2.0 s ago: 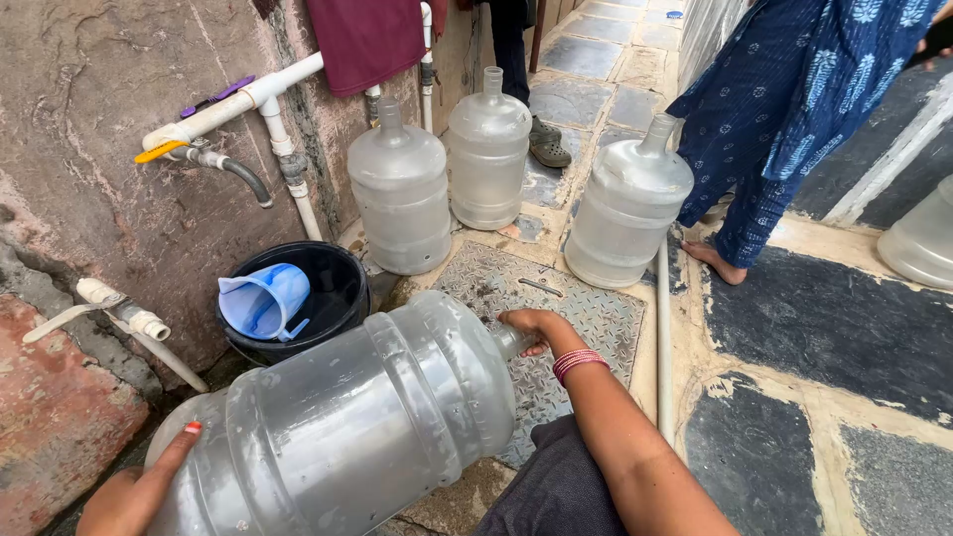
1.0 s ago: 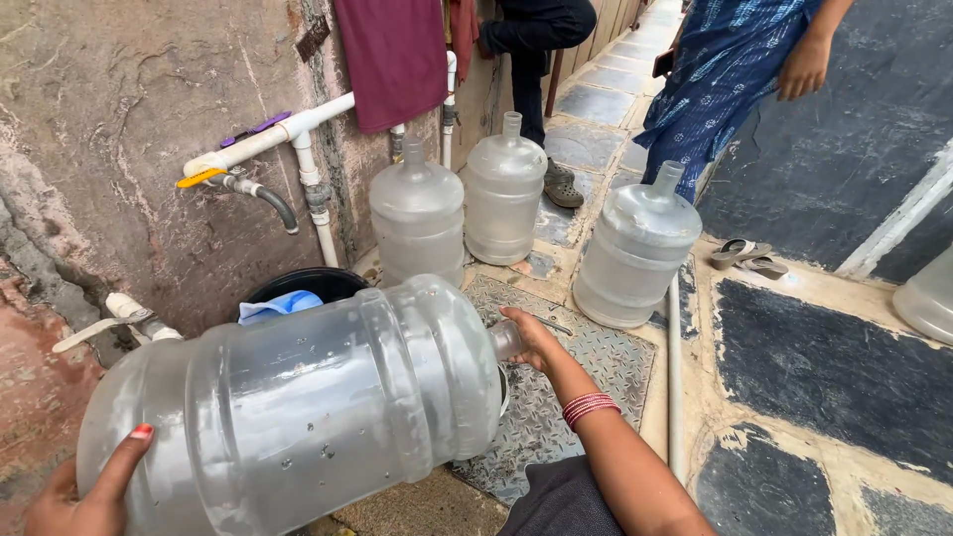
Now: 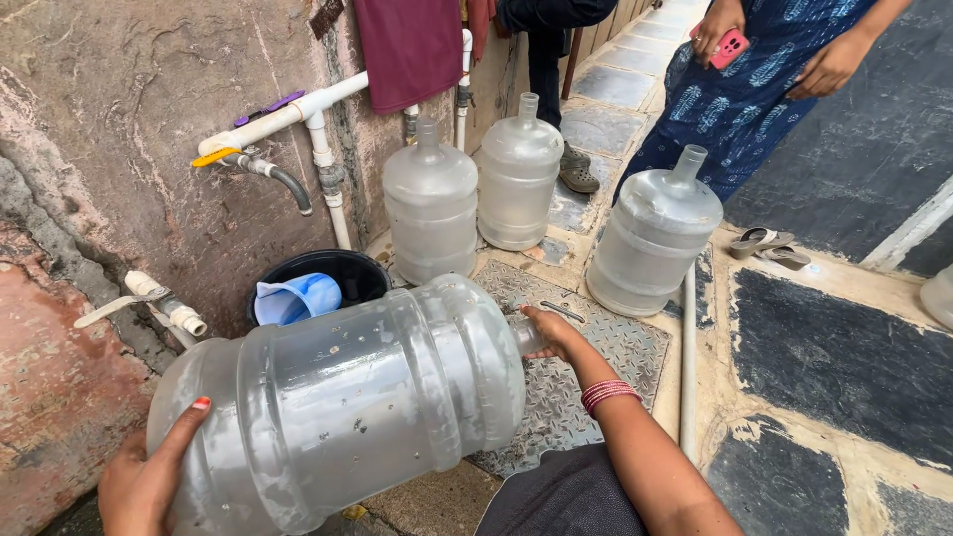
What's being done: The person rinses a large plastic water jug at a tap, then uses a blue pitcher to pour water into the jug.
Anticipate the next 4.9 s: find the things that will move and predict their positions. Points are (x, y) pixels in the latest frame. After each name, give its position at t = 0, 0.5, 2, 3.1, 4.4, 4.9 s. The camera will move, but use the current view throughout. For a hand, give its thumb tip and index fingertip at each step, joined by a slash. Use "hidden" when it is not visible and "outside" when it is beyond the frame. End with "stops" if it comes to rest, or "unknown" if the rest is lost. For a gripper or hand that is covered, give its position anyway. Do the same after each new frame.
large clear plastic water jug: (345, 405) (378, 406) (340, 409) (340, 405) (355, 419) (363, 421)
left hand: (200, 408)/(175, 433) (240, 406)/(229, 438) (180, 408)/(152, 421) (180, 405)/(168, 427) (211, 411)/(196, 449) (216, 418)/(193, 453)
right hand: (522, 307)/(518, 329) (541, 312)/(536, 332) (514, 315)/(517, 347) (523, 303)/(517, 317) (516, 316)/(520, 349) (526, 320)/(532, 355)

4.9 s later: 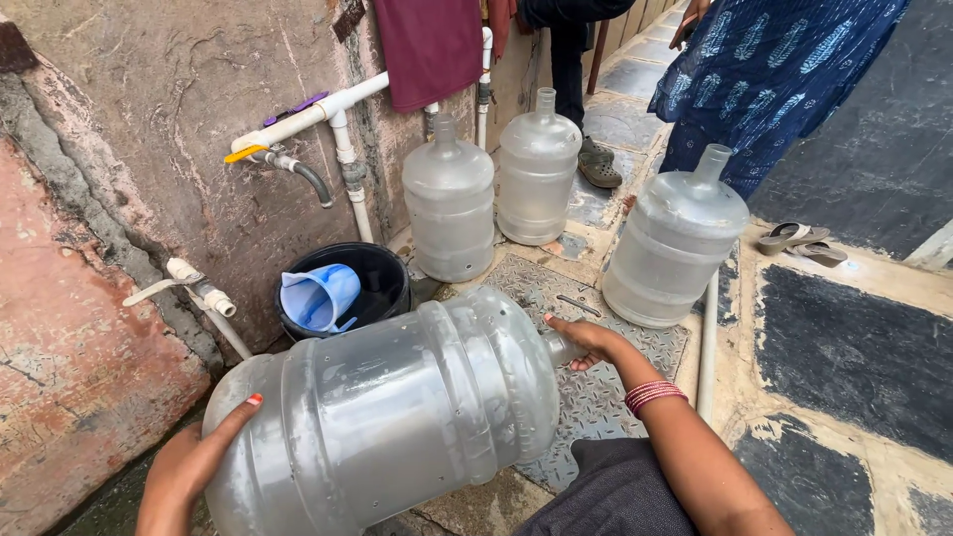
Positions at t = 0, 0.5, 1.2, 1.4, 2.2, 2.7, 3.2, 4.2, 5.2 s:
large clear plastic water jug: (387, 411) (378, 420) (379, 414) (386, 413) (386, 308) (391, 412) (393, 299) (367, 320) (374, 364)
left hand: (252, 402)/(230, 435) (241, 417)/(221, 450) (251, 402)/(224, 435) (263, 397)/(236, 429) (250, 384)/(189, 343) (260, 384)/(224, 411) (281, 383)/(211, 353) (230, 392)/(175, 355) (234, 389)/(204, 385)
right hand: (546, 316)/(553, 351) (543, 314)/(551, 353) (548, 320)/(550, 354) (555, 323)/(556, 356) (586, 285)/(564, 286) (548, 329)/(544, 362) (598, 272)/(571, 276) (577, 273)/(554, 282) (563, 287)/(553, 305)

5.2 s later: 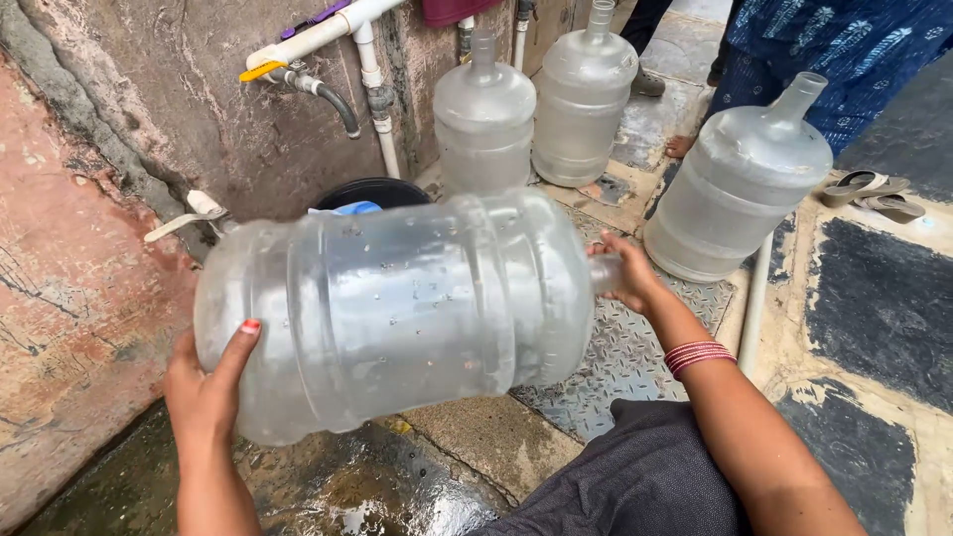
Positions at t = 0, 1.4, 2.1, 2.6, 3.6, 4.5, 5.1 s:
large clear plastic water jug: (399, 310) (378, 241) (409, 359) (387, 282) (417, 323) (407, 289) (396, 354)
left hand: (252, 333)/(223, 327) (192, 337)/(170, 296) (265, 342)/(233, 363) (248, 337)/(189, 318) (274, 336)/(236, 336) (246, 334)/(204, 315) (252, 370)/(217, 385)
right hand: (606, 233)/(592, 252) (625, 213)/(604, 214) (571, 264)/(566, 296) (600, 229)/(584, 242) (588, 262)/(577, 280) (594, 233)/(577, 249) (557, 269)/(556, 291)

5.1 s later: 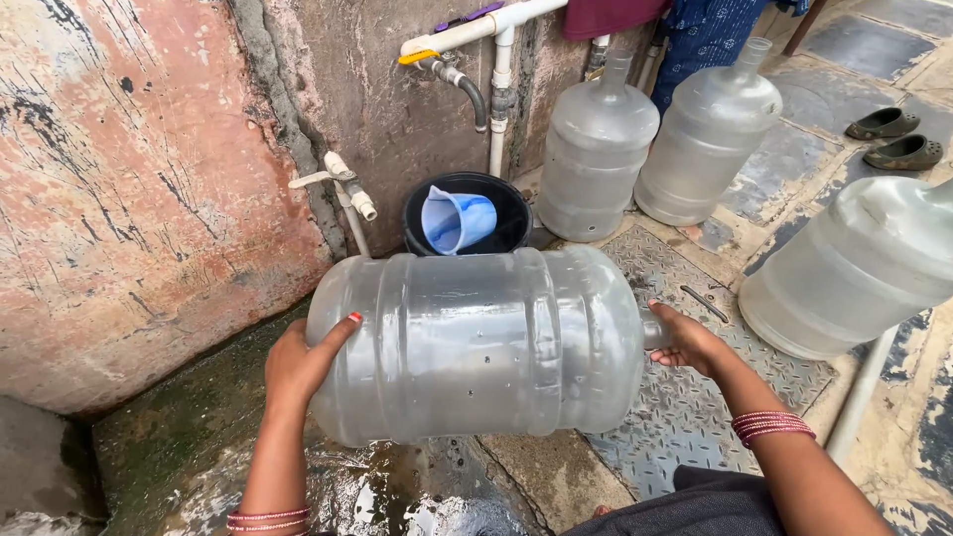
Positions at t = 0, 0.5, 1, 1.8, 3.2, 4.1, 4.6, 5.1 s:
large clear plastic water jug: (476, 345) (478, 364) (489, 366) (499, 365) (495, 367) (483, 326) (474, 341) (476, 341)
left hand: (354, 324)/(317, 330) (358, 328)/(324, 350) (375, 323)/(339, 344) (391, 320)/(352, 339) (389, 321)/(350, 337) (359, 296)/(330, 296) (351, 296)/(332, 308) (345, 298)/(329, 319)
right hand: (654, 304)/(644, 326) (653, 309)/(645, 343) (659, 319)/(653, 357) (668, 324)/(662, 361) (662, 327)/(665, 371) (668, 302)/(648, 320) (649, 312)/(643, 333) (661, 291)/(643, 316)

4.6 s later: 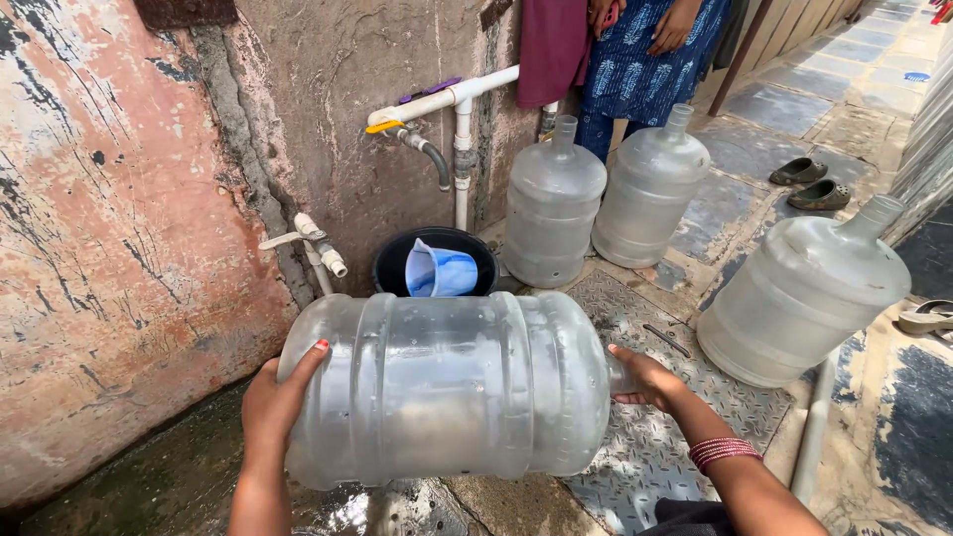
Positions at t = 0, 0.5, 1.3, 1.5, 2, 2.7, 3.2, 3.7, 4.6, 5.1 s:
large clear plastic water jug: (447, 387) (449, 387) (464, 426) (447, 428) (397, 321) (417, 425) (437, 322) (441, 421) (447, 411) (451, 352)
left hand: (322, 349)/(303, 363) (316, 352)/(300, 374) (320, 420)/(329, 438) (307, 412)/(296, 440) (227, 406)/(196, 356) (281, 389)/(255, 422) (254, 411)/(235, 352) (304, 389)/(282, 415) (315, 381)/(290, 402) (318, 381)/(283, 339)
right hand: (612, 347)/(609, 369) (620, 326)/(607, 352) (617, 302)/(611, 310) (612, 317)/(610, 347) (648, 314)/(625, 308) (593, 350)/(584, 383) (662, 288)/(648, 287) (599, 351)/(595, 372) (604, 351)/(601, 375) (626, 318)/(618, 325)

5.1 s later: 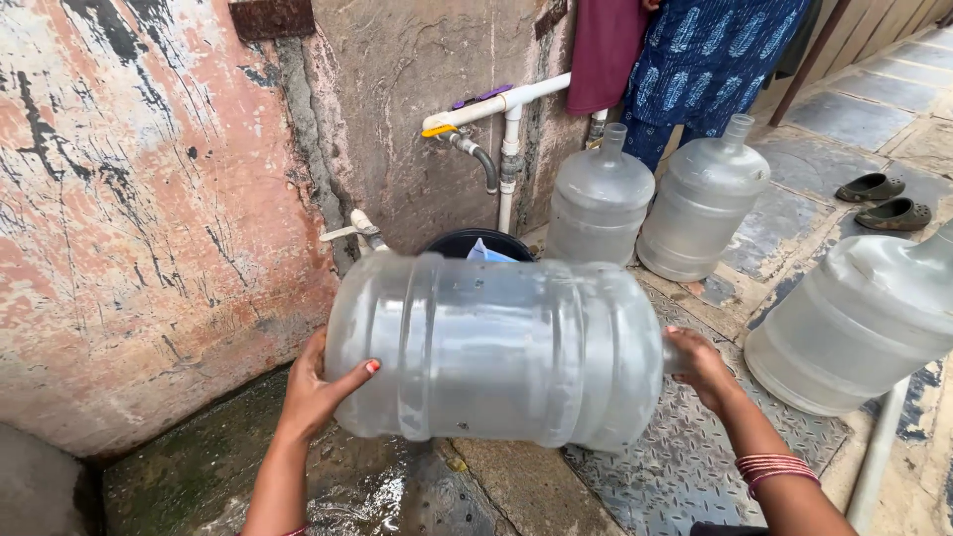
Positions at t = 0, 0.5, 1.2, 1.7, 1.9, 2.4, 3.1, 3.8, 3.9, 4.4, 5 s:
large clear plastic water jug: (496, 351) (490, 360) (501, 315) (480, 415) (496, 345) (486, 368) (471, 314) (472, 317) (477, 306) (475, 408) (485, 402)
left hand: (376, 366)/(345, 327) (366, 365)/(336, 338) (343, 397)/(316, 325) (362, 377)/(345, 396) (360, 388)/(329, 343) (369, 392)/(332, 363) (304, 395)/(305, 345) (268, 383)/(275, 335) (263, 395)/(282, 330) (363, 375)/(350, 391) (368, 370)/(347, 384)
right hand: (672, 330)/(663, 338) (669, 348)/(650, 367) (736, 297)/(706, 303) (651, 346)/(642, 375) (703, 321)/(688, 319) (676, 351)/(658, 354) (712, 315)/(689, 316) (717, 318)/(693, 311) (723, 316)/(691, 311) (663, 356)/(648, 369) (666, 354)/(654, 372)

